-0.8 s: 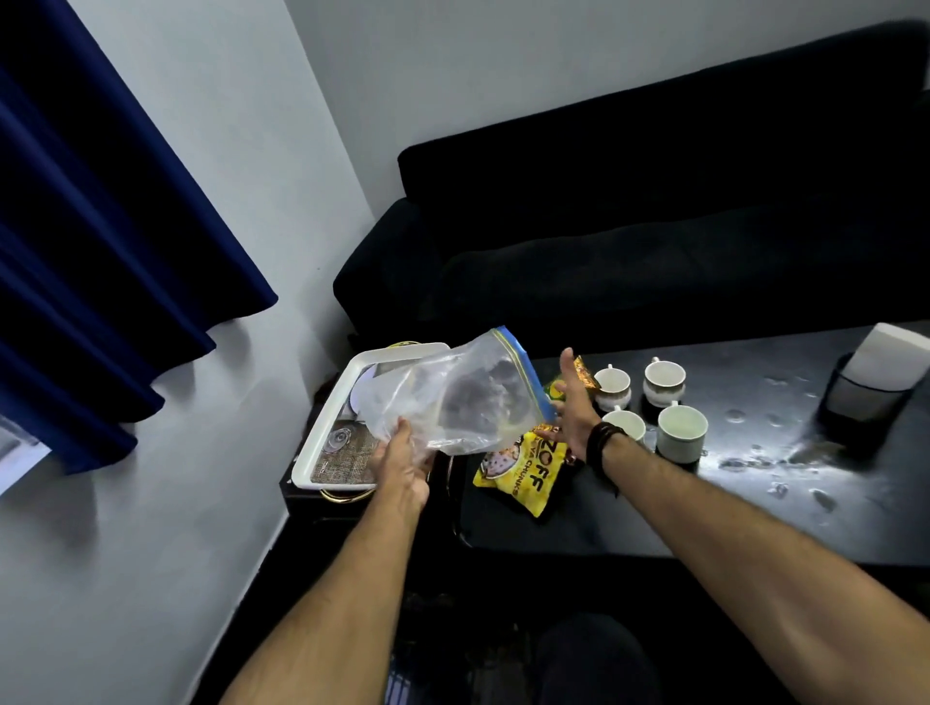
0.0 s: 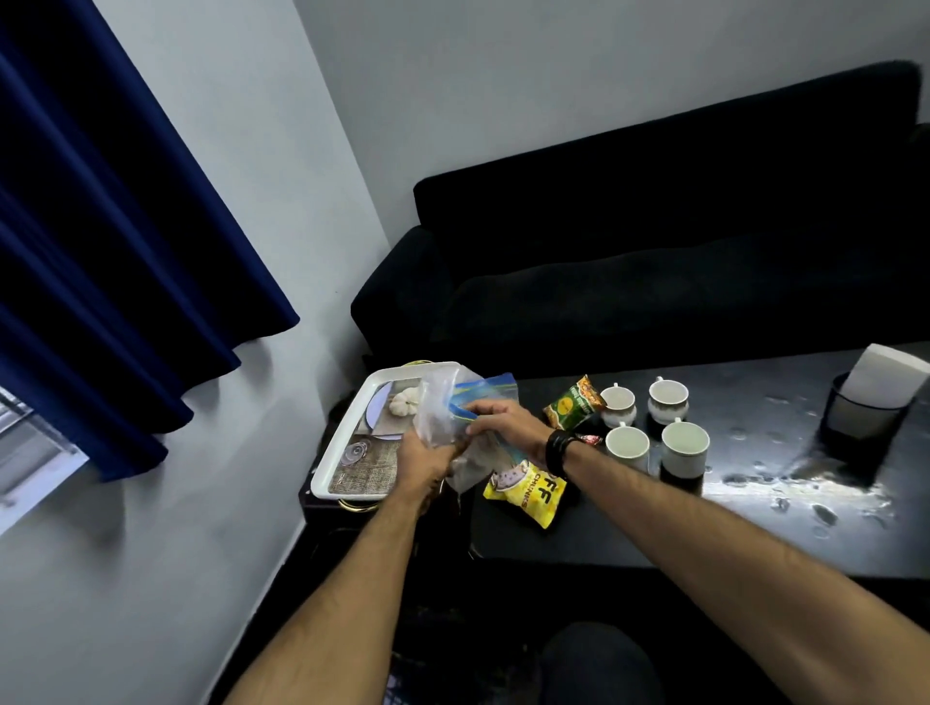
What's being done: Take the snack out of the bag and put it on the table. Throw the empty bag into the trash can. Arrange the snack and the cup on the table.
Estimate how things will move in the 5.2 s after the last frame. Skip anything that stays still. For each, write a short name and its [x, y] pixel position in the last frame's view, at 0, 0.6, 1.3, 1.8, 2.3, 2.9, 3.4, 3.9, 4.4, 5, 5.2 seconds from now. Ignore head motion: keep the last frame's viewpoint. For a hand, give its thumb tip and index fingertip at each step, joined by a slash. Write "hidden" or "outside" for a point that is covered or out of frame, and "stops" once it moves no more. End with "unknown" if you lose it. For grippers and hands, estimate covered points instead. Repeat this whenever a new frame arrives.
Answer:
clear zip bag with blue seal: [468, 422] [492, 380] [677, 370] outside outside hidden hidden hidden hidden hidden hidden
yellow snack packet: [527, 491] [527, 491] [527, 491] [527, 491] [527, 491] [527, 491] [527, 491] [527, 491] [520, 472] [517, 483] [521, 488]
orange and dark red snack packet: [584, 442] [584, 442] [584, 442] [584, 442] [584, 442] [584, 442] [584, 442] [584, 442] [584, 442] [526, 434] [513, 423]
left hand: [479, 441]/[449, 427] [500, 379]/[481, 379] [645, 387]/[654, 370] outside outside outside outside [643, 456]/[627, 434] [546, 473]/[515, 457] [518, 493]/[502, 466] [520, 494]/[506, 467]
right hand: [468, 433]/[455, 421] [510, 391]/[505, 377] [642, 349]/[646, 355] outside outside outside outside [693, 422]/[702, 397] [570, 486]/[553, 469] [550, 453]/[526, 426] [523, 432]/[514, 411]

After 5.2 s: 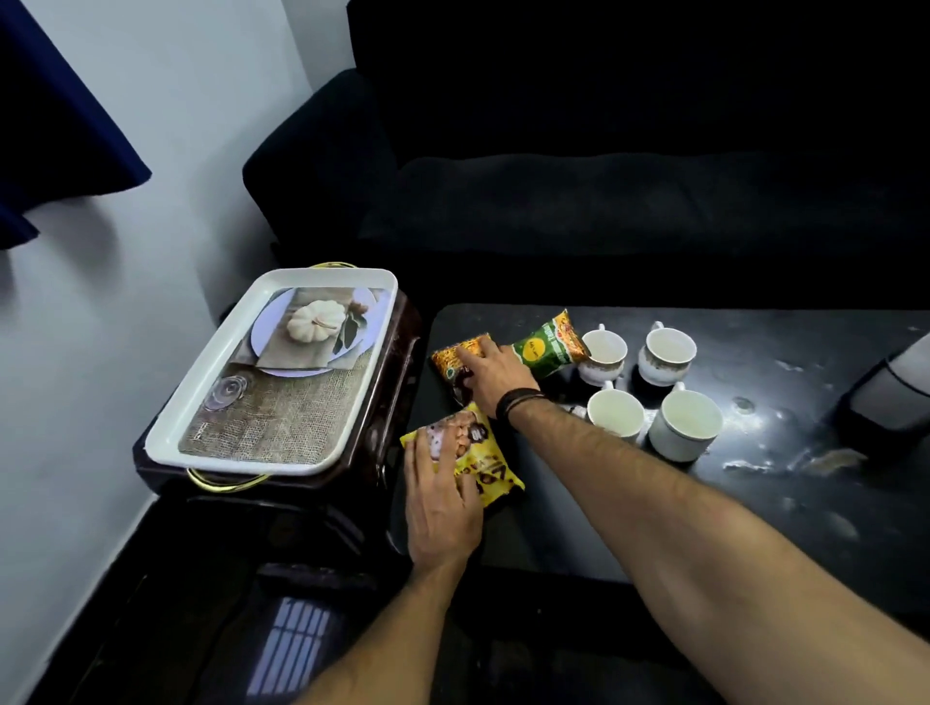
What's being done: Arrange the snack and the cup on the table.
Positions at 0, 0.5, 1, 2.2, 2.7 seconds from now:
yellow snack packet: [464, 458] [482, 459] [488, 461] [490, 438] [494, 437]
green snack packet: [549, 346] [517, 356] [517, 349] [540, 359] [540, 359]
left hand: [462, 471]/[446, 429] [496, 463]/[473, 426] [499, 467]/[453, 426] [474, 456]/[457, 420] [476, 458]/[461, 421]
right hand: [472, 379]/[463, 349] [503, 362]/[505, 321] [515, 365]/[536, 329] [506, 435]/[513, 397] [501, 446]/[511, 402]

